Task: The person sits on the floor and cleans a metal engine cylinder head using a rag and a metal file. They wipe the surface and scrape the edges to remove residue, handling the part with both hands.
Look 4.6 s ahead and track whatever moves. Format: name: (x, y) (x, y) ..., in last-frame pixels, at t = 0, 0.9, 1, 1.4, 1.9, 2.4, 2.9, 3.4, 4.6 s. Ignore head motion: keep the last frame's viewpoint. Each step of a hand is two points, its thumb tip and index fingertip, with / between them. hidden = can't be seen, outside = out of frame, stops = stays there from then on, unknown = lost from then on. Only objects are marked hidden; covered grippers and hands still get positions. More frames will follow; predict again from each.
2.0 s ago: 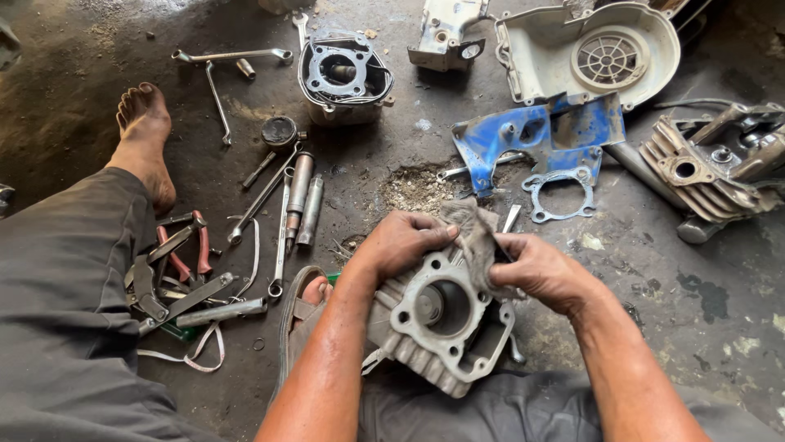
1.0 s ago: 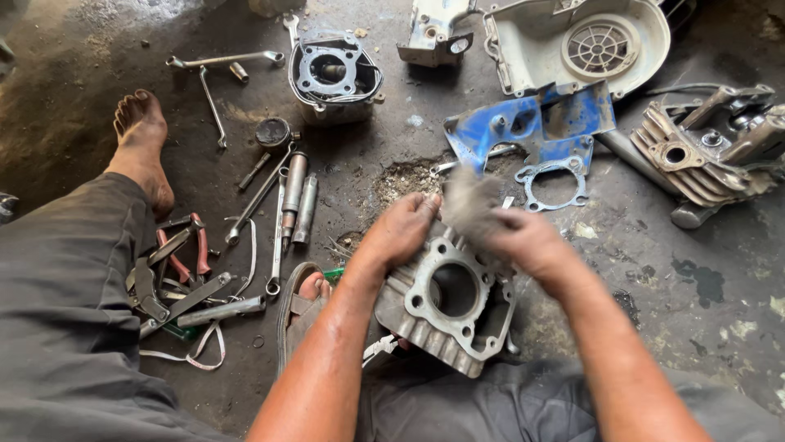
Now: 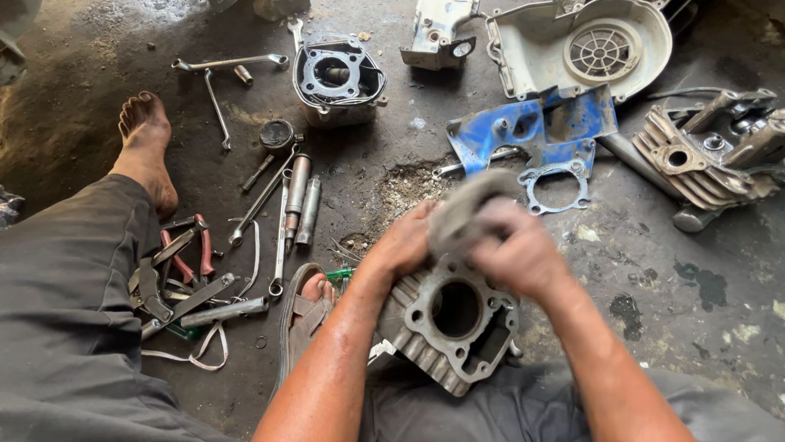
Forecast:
dirty grey rag: (466, 211) (435, 221) (431, 227) (439, 215) (470, 236) (474, 242) (455, 244) (458, 250) (484, 239)
flat metal file blade: hidden (439, 265) (435, 267) (443, 278) (472, 270) (482, 253) (475, 269) (468, 285) hidden
left hand: (449, 217)/(449, 215) (448, 230)/(456, 215) (450, 249)/(458, 228) (439, 220)/(453, 231) (436, 219)/(450, 233) (434, 225)/(450, 233) (428, 228)/(441, 230) stops
right hand: (469, 237)/(470, 230) (450, 261)/(445, 242) (453, 264)/(450, 247) (452, 282)/(449, 252) (506, 276)/(506, 265) (462, 267)/(476, 263) (445, 273)/(459, 258) (457, 290)/(452, 270) (485, 279)/(480, 257)

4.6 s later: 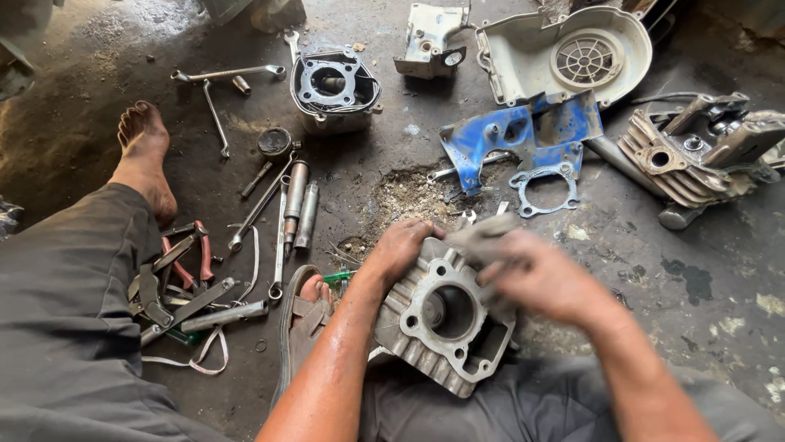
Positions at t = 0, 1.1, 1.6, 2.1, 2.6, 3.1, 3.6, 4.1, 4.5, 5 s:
finned metal engine cylinder block: (443, 319) (441, 321) (442, 318) (443, 321) (440, 327) (435, 324) (439, 324) (428, 244) (425, 260) (426, 285)
dirty grey rag: (483, 242) (467, 230) (430, 215) (414, 238) (457, 267) (504, 292) (534, 305) stops
flat metal file blade: hidden hidden (462, 235) (428, 274) (418, 314) (436, 380) (470, 295) (503, 213) (491, 214) (526, 212)
left hand: (428, 226)/(442, 235) (426, 225)/(435, 237) (424, 217)/(439, 222) (369, 252)/(376, 230) (431, 224)/(444, 233) (439, 215)/(447, 235) (424, 253)/(431, 254) (365, 237)/(387, 227) (366, 250)/(380, 253) (420, 258)/(394, 225)
right hand: (485, 281)/(480, 259) (450, 258)/(460, 244) (471, 256)/(469, 238) (451, 280)/(435, 262) (439, 323)/(435, 295) (478, 382)/(479, 362) (512, 282)/(506, 301) (479, 239)/(479, 245) (468, 244)/(463, 241) (510, 219)/(499, 229)

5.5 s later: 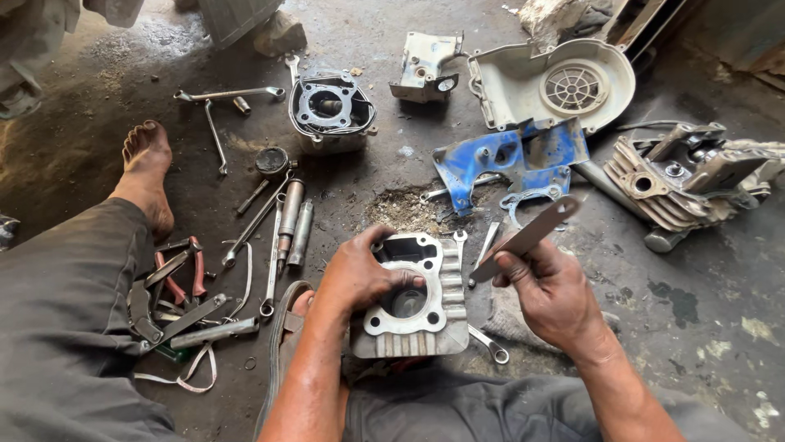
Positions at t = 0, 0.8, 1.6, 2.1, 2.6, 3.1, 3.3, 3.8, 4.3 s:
finned metal engine cylinder block: (410, 298) (418, 302) (417, 297) (420, 296) (419, 295) (426, 303) stops
flat metal file blade: (525, 239) (476, 239) (485, 247) (490, 240) (503, 230) (531, 241) (529, 245) (518, 218) (535, 221)
left hand: (421, 284)/(389, 234) (432, 290)/(400, 235) (433, 283)/(403, 232) (435, 284)/(401, 230) (436, 283)/(400, 238) (434, 284)/(386, 240) (435, 284)/(399, 233) (437, 290)/(404, 231) (437, 291)/(405, 229)
right hand: (498, 262)/(493, 258) (484, 261)/(476, 255) (484, 268)/(482, 261) (484, 276)/(473, 263) (489, 273)/(486, 260) (509, 240)/(507, 233) (511, 249)/(510, 230) (565, 178)/(514, 204) (620, 177)/(544, 226)

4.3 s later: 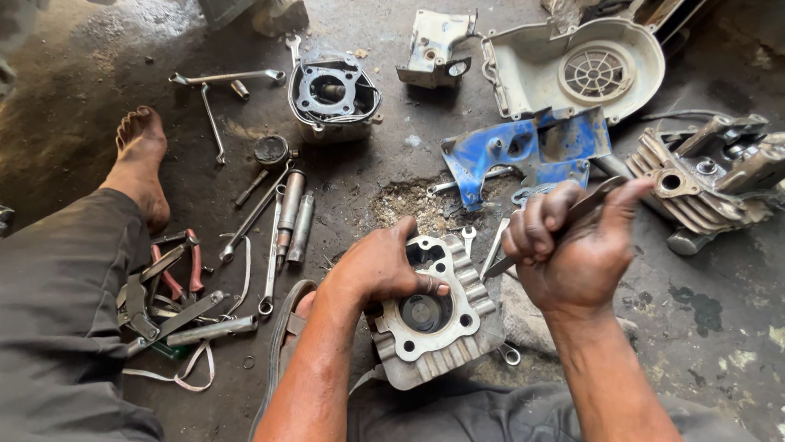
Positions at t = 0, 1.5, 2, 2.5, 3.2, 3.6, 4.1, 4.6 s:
flat metal file blade: (554, 227) (530, 235) (529, 234) (540, 238) (553, 233) (509, 250) (520, 247) (530, 243)
left hand: (444, 297)/(411, 227) (437, 295)/(406, 226) (439, 291)/(403, 228) (439, 299)/(402, 232) (437, 296)/(402, 233) (434, 294)/(402, 235) (439, 295)/(405, 244) (438, 294)/(404, 237)
right hand: (655, 182)/(565, 234) (604, 203)/(536, 238) (621, 201)/(552, 238) (617, 210)/(550, 247) (609, 209)/(547, 248) (602, 207)/(541, 244) stops

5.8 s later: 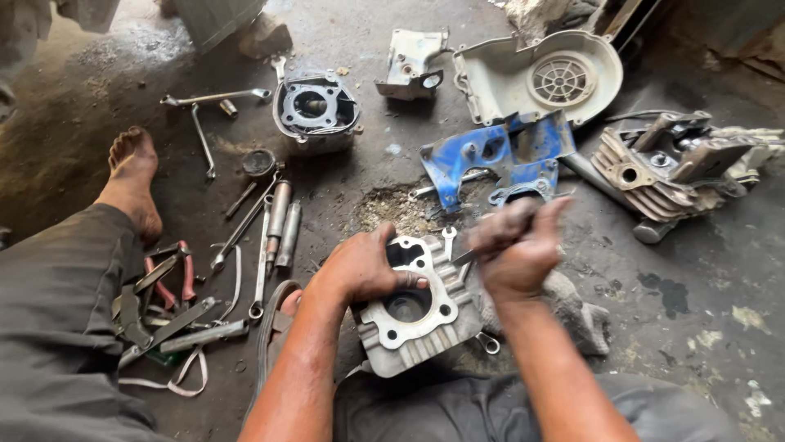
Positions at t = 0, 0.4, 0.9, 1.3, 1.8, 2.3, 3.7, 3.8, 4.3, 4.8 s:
flat metal file blade: (510, 231) (498, 230) (505, 214) (496, 212) (480, 201) (512, 207) (497, 207) (491, 210) (491, 205) (485, 207)
left hand: (425, 287)/(392, 233) (431, 286)/(395, 236) (437, 293)/(402, 232) (437, 297)/(406, 235) stops
right hand: (568, 200)/(517, 236) (551, 193)/(506, 220) (499, 197)/(483, 215) (487, 197)/(470, 217) (476, 194)/(460, 212) (504, 198)/(483, 214) (473, 215)/(474, 224) (467, 225)/(471, 228) (461, 225)/(463, 228) (453, 231)/(456, 234)

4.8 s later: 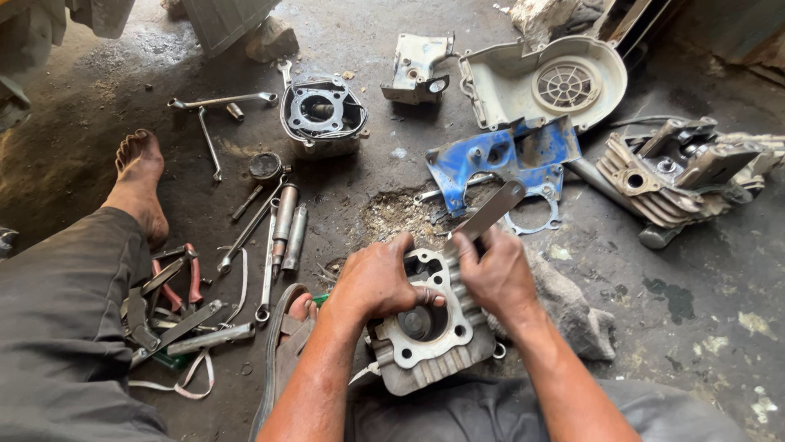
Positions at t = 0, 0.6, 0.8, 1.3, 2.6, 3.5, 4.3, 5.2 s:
flat metal file blade: (486, 216) (484, 219) (487, 215) (494, 220) (426, 199) (497, 208) (487, 205) (450, 215)
right hand: (454, 239)/(457, 243) (457, 236)/(464, 238) (464, 234)/(466, 238) (459, 240)/(461, 242) (440, 238)/(438, 229) (469, 240)/(470, 235) (459, 241)/(461, 248) (456, 243)/(454, 242)

